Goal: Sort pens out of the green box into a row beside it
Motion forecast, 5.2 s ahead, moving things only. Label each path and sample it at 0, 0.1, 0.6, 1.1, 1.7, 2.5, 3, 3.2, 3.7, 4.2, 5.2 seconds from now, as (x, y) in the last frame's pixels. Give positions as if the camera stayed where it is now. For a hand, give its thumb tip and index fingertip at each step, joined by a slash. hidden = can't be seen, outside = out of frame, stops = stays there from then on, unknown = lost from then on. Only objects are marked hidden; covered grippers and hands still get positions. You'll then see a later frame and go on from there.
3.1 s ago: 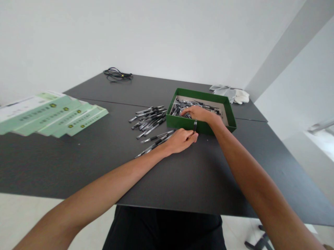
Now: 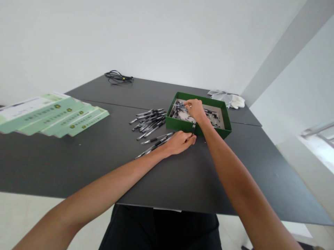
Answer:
small silver pen tip: hidden hidden (195, 106) (201, 105) (194, 115) (194, 120) stops
right hand: (187, 106)/(184, 106) (189, 103)/(185, 104) (195, 105)/(196, 105) (202, 104)/(201, 105) (196, 113)/(195, 115) (194, 121)/(195, 121) (191, 123)/(194, 121) (195, 124)/(192, 123) (190, 122)/(197, 125) (196, 123)/(192, 123) (200, 124)/(196, 124)

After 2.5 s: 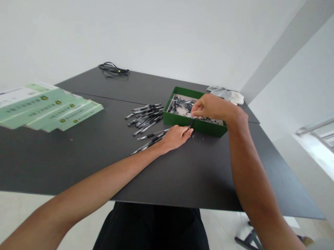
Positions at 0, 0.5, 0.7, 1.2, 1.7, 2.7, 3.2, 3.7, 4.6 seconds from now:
right hand: (192, 117)/(194, 117) (190, 119)/(192, 117) (194, 120)/(191, 119) (188, 118)/(196, 121) (195, 118)/(191, 119) (198, 120)/(195, 120) (197, 121)/(195, 120) stops

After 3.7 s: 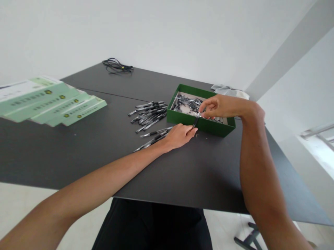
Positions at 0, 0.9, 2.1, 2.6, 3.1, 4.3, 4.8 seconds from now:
right hand: (202, 118)/(199, 117) (200, 120)/(196, 118) (196, 119)/(200, 119) (196, 118)/(198, 118) (195, 118)/(198, 119) (198, 119)/(197, 115) (209, 115)/(207, 111)

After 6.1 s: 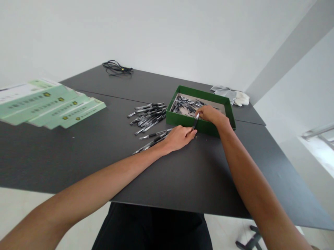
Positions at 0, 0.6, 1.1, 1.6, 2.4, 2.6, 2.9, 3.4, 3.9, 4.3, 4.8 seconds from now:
right hand: (201, 115)/(196, 116) (198, 117)/(194, 118) (198, 119)/(194, 118) (197, 117)/(194, 118) (207, 105)/(203, 109) (208, 106)/(205, 111) (204, 112)/(202, 114) (203, 119)/(202, 119) (204, 107)/(203, 113) (202, 108)/(201, 115) (200, 110)/(200, 112)

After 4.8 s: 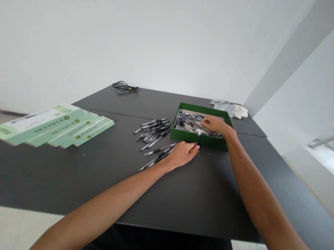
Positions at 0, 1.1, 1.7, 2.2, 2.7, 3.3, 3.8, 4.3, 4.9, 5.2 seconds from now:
black and clear gel pen: (198, 140) (198, 140) (198, 140) (198, 140) (198, 140) (198, 140) (191, 136) (197, 117) (207, 113) (206, 117)
left hand: (199, 147)/(193, 156) (199, 147)/(193, 155) (199, 147)/(193, 155) (199, 147)/(193, 156) (200, 147)/(196, 154) (200, 147)/(195, 155) (196, 140)/(195, 145) (197, 140)/(199, 134) (201, 158)/(205, 162) (201, 158)/(205, 162)
right hand: (202, 124)/(202, 126) (203, 118)/(199, 117) (207, 122)/(204, 123) (201, 128)/(201, 131) (200, 132)/(199, 136) (198, 131)/(200, 135) (183, 126)/(186, 134) (195, 101)/(191, 117) (211, 87)/(204, 109) (205, 89)/(199, 108)

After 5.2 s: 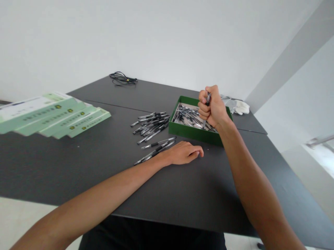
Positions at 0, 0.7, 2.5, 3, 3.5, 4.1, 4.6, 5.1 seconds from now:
black and clear gel pen: (207, 110) (193, 118) hidden hidden hidden hidden hidden hidden
black and clear gel pen: hidden hidden (150, 149) (158, 143) (201, 118) (210, 143) (212, 147) (211, 146)
left hand: (199, 153)/(203, 157) (199, 153)/(202, 157) (197, 156)/(198, 152) (197, 155)/(198, 155) (200, 140)/(198, 146) (204, 153)/(194, 157) stops
right hand: (207, 79)/(199, 100) (187, 93)/(187, 106) (168, 146)/(165, 145) (169, 145)/(169, 145) (197, 130)/(198, 129) (207, 117)/(202, 115) (209, 126)/(205, 124) unknown

